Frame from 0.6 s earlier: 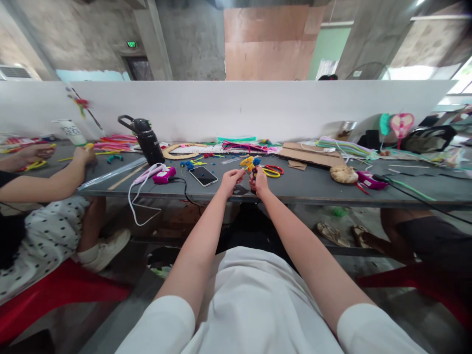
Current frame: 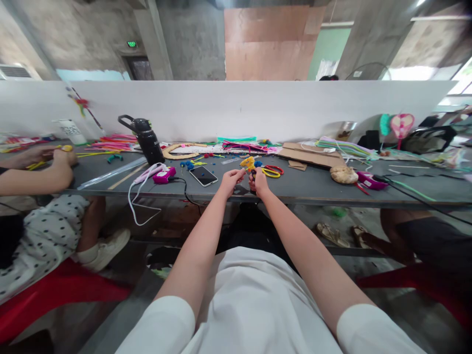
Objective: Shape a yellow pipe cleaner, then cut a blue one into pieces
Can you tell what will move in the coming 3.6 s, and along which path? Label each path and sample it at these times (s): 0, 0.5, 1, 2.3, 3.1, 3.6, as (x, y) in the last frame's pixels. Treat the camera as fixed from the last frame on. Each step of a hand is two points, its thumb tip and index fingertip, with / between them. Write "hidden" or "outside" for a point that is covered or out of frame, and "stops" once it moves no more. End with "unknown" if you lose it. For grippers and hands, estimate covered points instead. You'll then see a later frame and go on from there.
blue pipe cleaner flower with green stem: (257, 164) (257, 163) (257, 165) (257, 165) (233, 155) (186, 165)
small red and teal lighter: hidden hidden hidden hidden (279, 161) (299, 178)
left hand: (246, 169)/(246, 174) (246, 170)/(246, 175) (246, 169)/(246, 175) (246, 170)/(246, 174) (225, 161)/(228, 166) (176, 167)/(178, 171)
right hand: (256, 165)/(253, 176) (256, 165)/(253, 176) (256, 166)/(253, 176) (255, 166)/(252, 177) (276, 159)/(272, 163) (297, 179)/(299, 176)

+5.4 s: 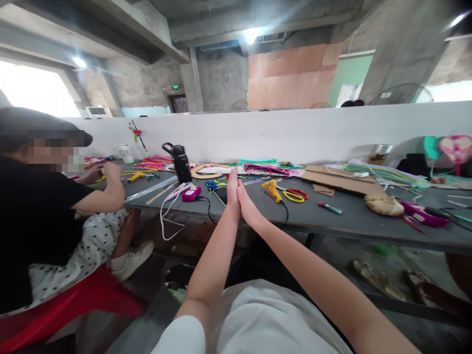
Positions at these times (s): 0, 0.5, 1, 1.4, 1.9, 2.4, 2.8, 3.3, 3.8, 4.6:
bunch of pink and dark pipe cleaners: (265, 170) (265, 170) (265, 170) (265, 170) (265, 170) (268, 167) (273, 163) (270, 160) (266, 164) (262, 164)

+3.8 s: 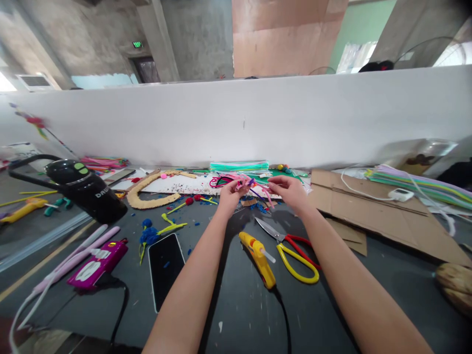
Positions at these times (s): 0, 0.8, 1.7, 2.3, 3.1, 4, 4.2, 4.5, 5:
bunch of pink and dark pipe cleaners: (250, 185) (243, 185) (243, 188) (239, 167) (207, 163) (206, 163) (217, 159) (237, 163) (279, 187)
left hand: (250, 187)/(248, 183) (241, 189)/(238, 185) (246, 187)/(244, 191) (244, 190)/(242, 186) (236, 170)/(228, 162) (226, 167)/(226, 169) (239, 175)/(237, 165) (230, 178)/(226, 168) (235, 185)/(234, 185)
right hand: (266, 186)/(266, 184) (267, 188)/(267, 185) (260, 202)/(255, 191) (266, 154)/(269, 153) (227, 155)/(227, 158) (240, 173)/(234, 168) (240, 173)/(238, 160) (261, 167)/(264, 167) (272, 159)/(273, 156)

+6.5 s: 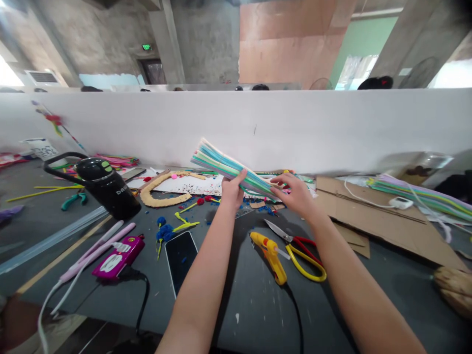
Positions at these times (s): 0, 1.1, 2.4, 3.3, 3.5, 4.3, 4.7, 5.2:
yellow hot glue gun: (268, 255) (268, 255) (269, 253) (300, 226) (300, 222) (284, 225) stops
bundle of pastel green, blue and cream pipe cleaners: (237, 172) (230, 180) (202, 173) (206, 174) (205, 174) (214, 178) (216, 177) (218, 177)
scissors with red and yellow handles: (297, 251) (297, 251) (297, 251) (298, 219) (299, 215) stops
left hand: (246, 170)/(239, 165) (227, 173)/(225, 168) (206, 168)/(204, 166) (211, 169)/(209, 167) (210, 170)/(208, 168) (219, 171)/(217, 169) (221, 173)/(219, 171) (224, 175)/(222, 169)
right hand: (275, 187)/(271, 182) (271, 191)/(270, 184) (280, 260)/(280, 253) (299, 236)/(313, 244) (298, 232)/(311, 239) (318, 192)/(315, 191) (263, 195)/(261, 190) (263, 197)/(262, 197)

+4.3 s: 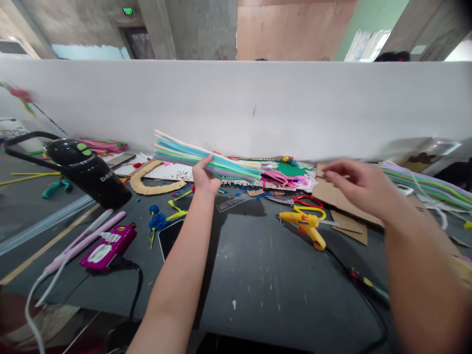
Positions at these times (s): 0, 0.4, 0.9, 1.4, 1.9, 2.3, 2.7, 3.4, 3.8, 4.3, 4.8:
bundle of pastel green, blue and cream pipe cleaners: (208, 162) (211, 162) (211, 161) (212, 162) (212, 162) (207, 164) (194, 168) (184, 170) (181, 169) (191, 166) (217, 173)
light blue pipe cleaner strands: hidden hidden hidden hidden hidden hidden (269, 169) (265, 169) (233, 260) (240, 261) (240, 261)
left hand: (214, 155)/(212, 153) (216, 157)/(214, 155) (219, 159)/(217, 153) (220, 160)/(219, 156) (218, 159)/(217, 156) (205, 155)/(207, 157) (194, 159)/(195, 156) (186, 160)/(186, 159) (186, 157)/(183, 159) (198, 156)/(197, 155) (212, 154)/(219, 159)
right hand: (324, 178)/(319, 177) (262, 182)/(260, 176) (263, 184)/(262, 184) (261, 182)/(259, 182) (261, 185)/(261, 190) (271, 183)/(271, 189) (303, 174)/(302, 179) (300, 180)/(303, 187) (277, 259)/(278, 264) (262, 245)/(265, 252) (250, 207)/(255, 173)

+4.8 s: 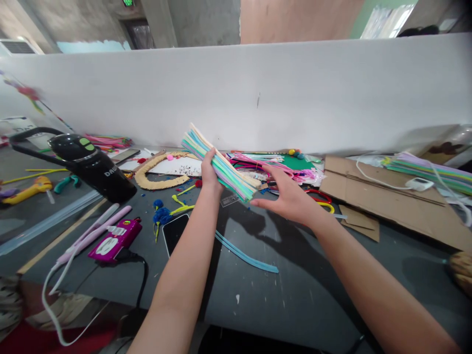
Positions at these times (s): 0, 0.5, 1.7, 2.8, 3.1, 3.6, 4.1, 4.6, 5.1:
bundle of pastel green, blue and cream pipe cleaners: (220, 167) (229, 167) (227, 162) (222, 163) (219, 165) (232, 166) (237, 167) stops
left hand: (214, 148)/(221, 153) (217, 145)/(230, 153) (238, 149)/(229, 154) (225, 151)/(223, 156) (210, 149)/(221, 155) (221, 146)/(232, 152) (230, 150)/(237, 154) stops
right hand: (254, 202)/(259, 167) (254, 186)/(251, 174) (263, 183)/(262, 185) (256, 186)/(266, 196) (249, 193)/(257, 178) (252, 188)/(252, 170) (259, 177)/(254, 178) (258, 178)/(254, 180) (256, 181)/(255, 181)

